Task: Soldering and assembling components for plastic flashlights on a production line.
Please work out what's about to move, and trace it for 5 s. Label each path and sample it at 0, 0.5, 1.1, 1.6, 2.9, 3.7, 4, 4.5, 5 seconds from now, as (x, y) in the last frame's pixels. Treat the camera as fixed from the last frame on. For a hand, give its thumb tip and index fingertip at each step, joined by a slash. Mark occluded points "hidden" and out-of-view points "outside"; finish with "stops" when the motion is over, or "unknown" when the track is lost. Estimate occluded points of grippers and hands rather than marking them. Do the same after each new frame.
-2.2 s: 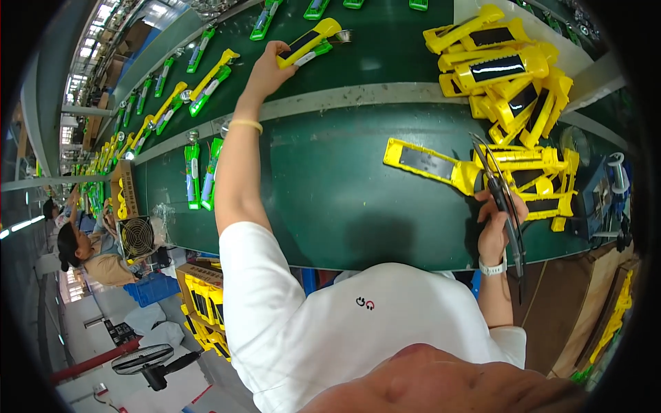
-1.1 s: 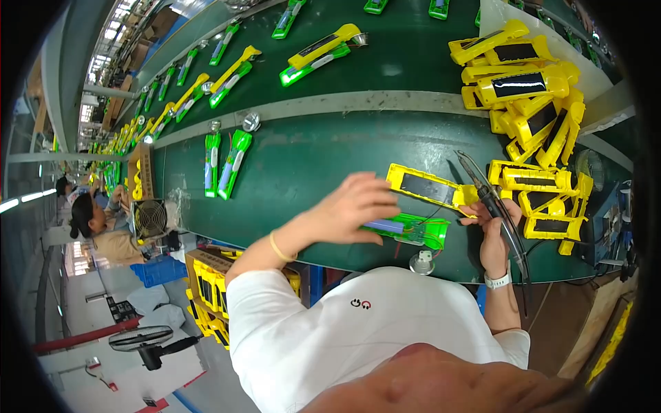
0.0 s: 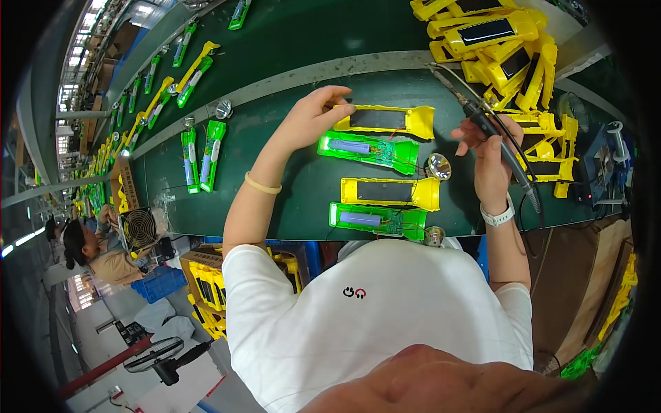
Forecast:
soldering iron: (483, 124) (461, 124) (429, 125) (428, 125) (501, 163) (503, 160) (507, 166) (506, 166) (498, 184)
yellow flashlight shell: (384, 120) (385, 122) (371, 121) (370, 121) (390, 122) (331, 16) (310, 19) stops
green flashlight body: (370, 151) (372, 152) (372, 152) (372, 152) (372, 152) (329, 29) (316, 31) stops
yellow flashlight shell: (389, 193) (389, 193) (389, 193) (389, 193) (389, 193) (389, 193) (389, 193) (404, 151) (402, 128)
green flashlight body: (378, 221) (378, 221) (378, 221) (378, 221) (378, 221) (378, 221) (378, 221) (402, 182) (401, 159)
left hand: (351, 116)/(352, 99) (349, 120)/(343, 115) (345, 127)/(346, 128) (346, 128)/(346, 126) (346, 119)/(346, 113) (312, 48)/(298, 30) (307, 79)/(309, 47) (368, 185)/(373, 150) (402, 173)/(407, 165)
right hand: (495, 140)/(493, 116) (441, 122)/(450, 107) (401, 128)/(411, 121) (401, 128)/(411, 120) (503, 156)/(502, 150) (506, 154)/(505, 150) (510, 160)/(507, 154) (508, 161)/(509, 154) (491, 181)/(495, 172)

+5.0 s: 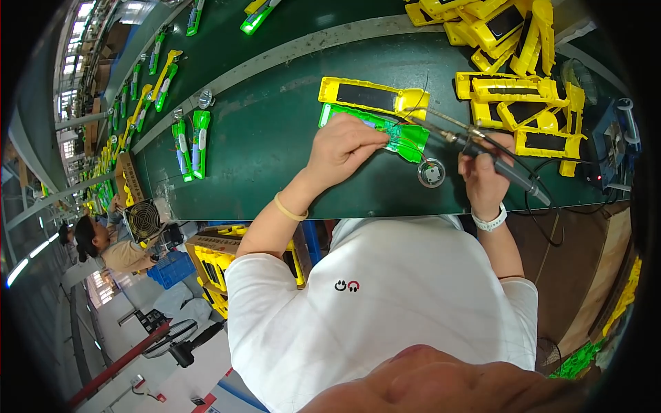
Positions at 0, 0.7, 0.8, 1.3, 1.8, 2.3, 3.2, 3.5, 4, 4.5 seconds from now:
soldering iron: (487, 157) (468, 159) (465, 157) (476, 159) (478, 161) (480, 164) (471, 164) (486, 161) (512, 156) (504, 155)
left hand: (379, 147)/(382, 138) (373, 141)/(374, 135) (373, 141)/(373, 135) (377, 139)/(375, 134) (377, 140)/(375, 135) (368, 149)/(365, 141) (371, 149)/(385, 142) (371, 149)/(386, 142) (415, 111)/(404, 103) (389, 111)/(389, 106)
right hand: (479, 153)/(484, 143) (446, 156)/(461, 150) (446, 156)/(460, 149) (461, 154)/(472, 148) unknown

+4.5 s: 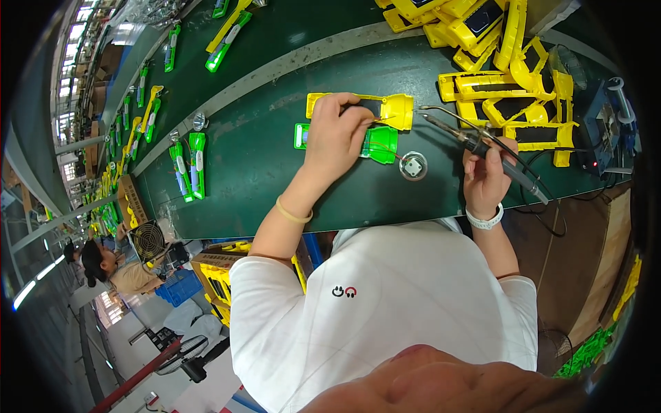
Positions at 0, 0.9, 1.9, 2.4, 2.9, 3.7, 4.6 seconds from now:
soldering iron: (491, 155) (488, 136) (467, 139) (470, 141) (449, 104) (458, 119) (414, 139)
yellow flashlight shell: (359, 108) (362, 117) (365, 119) (364, 118) (357, 123) (372, 133) (345, 130)
right hand: (492, 152)/(490, 144) (475, 130)/(487, 125) (448, 138)/(461, 131) (449, 140)/(462, 132) (438, 105)/(447, 93) (447, 119)/(455, 108) (388, 141)/(404, 133)

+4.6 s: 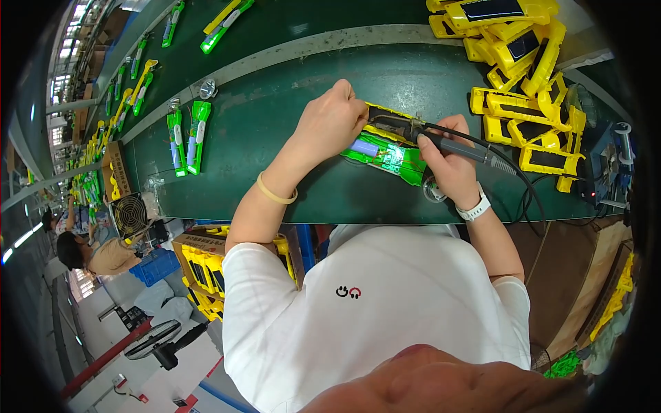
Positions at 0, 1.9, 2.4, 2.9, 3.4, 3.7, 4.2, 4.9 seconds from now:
soldering iron: (444, 142) (532, 170) (469, 138) (475, 132) (481, 128) (492, 137) (512, 168) (488, 175)
yellow flashlight shell: (386, 121) (298, 50) outside outside stops
green flashlight body: (382, 155) (308, 61) (257, 6) stops
yellow flashlight shell: (523, 109) (442, 192) (411, 174) (417, 165) (398, 99) (381, 114) (382, 111) (384, 105)
green flashlight body: hidden outside outside outside (378, 171) (381, 154) (386, 146) (383, 141)
left hand: (361, 120)/(359, 117) (299, 89)/(284, 68) outside outside (337, 173)/(355, 138) (350, 169)/(363, 127) (344, 155)/(349, 118) (383, 150)/(385, 144)
right hand: (419, 141)/(434, 135) (541, 245)/(555, 191) (447, 143)/(453, 130) (457, 135)/(466, 119) (467, 124)/(472, 107) (477, 126)/(481, 109) (513, 164)/(520, 151) (476, 165)/(489, 163)

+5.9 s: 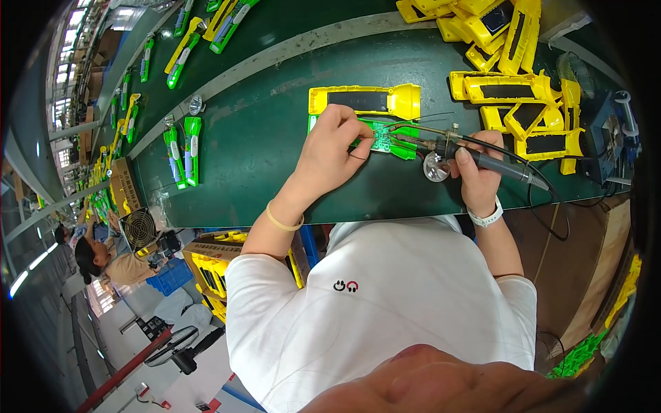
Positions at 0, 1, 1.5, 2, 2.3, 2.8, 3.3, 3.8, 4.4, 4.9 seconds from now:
soldering iron: (476, 158) (470, 163) (488, 157) (507, 156) (508, 157) (489, 153) (469, 153) (483, 166) (477, 127) (477, 133)
yellow flashlight shell: (365, 101) (365, 101) (365, 101) (365, 101) (365, 101) (374, 109) (376, 110) (376, 106) (384, 119) (385, 124)
green flashlight body: (368, 136) (368, 134) (369, 134) (367, 134) (368, 132) (352, 133) (354, 144) stops
left hand: (367, 141)/(362, 133) (359, 151)/(372, 145) (362, 149)/(372, 146) (399, 127)/(396, 120) (397, 126)/(396, 114) (385, 124)/(384, 118) (384, 121)/(384, 118) (385, 118)/(384, 115) (393, 131)/(393, 125) (390, 142)/(382, 134)
right hand: (457, 152)/(472, 146) (448, 157)/(463, 152) (470, 149)/(481, 143) (509, 152)/(511, 142) (512, 153)/(512, 142) (473, 144)/(485, 141) (442, 147)/(457, 141) (456, 151)/(475, 145) (454, 117)/(464, 106) (459, 121)/(466, 112)

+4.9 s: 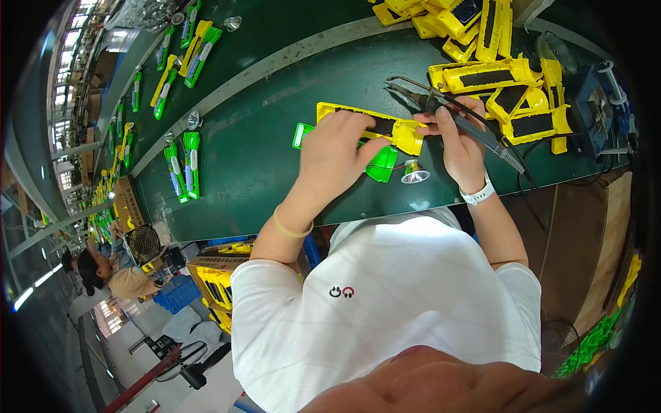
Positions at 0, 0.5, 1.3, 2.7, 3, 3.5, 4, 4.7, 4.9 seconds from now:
soldering iron: (460, 122) (449, 126) (425, 131) (466, 98) (454, 124) (449, 116) (451, 114) (484, 143) (458, 145)
yellow flashlight shell: (371, 125) (365, 120) (352, 119) (359, 151) (266, 49) (239, 27) stops
green flashlight body: (346, 151) (346, 151) (346, 151) (353, 172) (273, 64) (243, 41) stops
yellow flashlight shell: (487, 75) (487, 75) (487, 75) (381, 92) (384, 93) (379, 92) (382, 100) (349, 108) (349, 108)
green flashlight body: hidden hidden hidden outside outside outside (327, 50) (351, 143) (350, 142)
left hand: (376, 141)/(368, 134) (330, 127)/(329, 119) (331, 121)/(330, 119) (326, 169)/(331, 148) (266, 86)/(250, 63) outside (298, 73)/(298, 40) (353, 148)/(353, 139) (351, 150)/(351, 144)
right hand: (441, 112)/(447, 103) (420, 124)/(438, 112) (400, 131)/(416, 119) (451, 110)/(455, 80) (447, 130)/(452, 110) (447, 130)/(448, 108) (451, 127)/(452, 108) (481, 139)/(484, 122) (440, 142)/(453, 133)

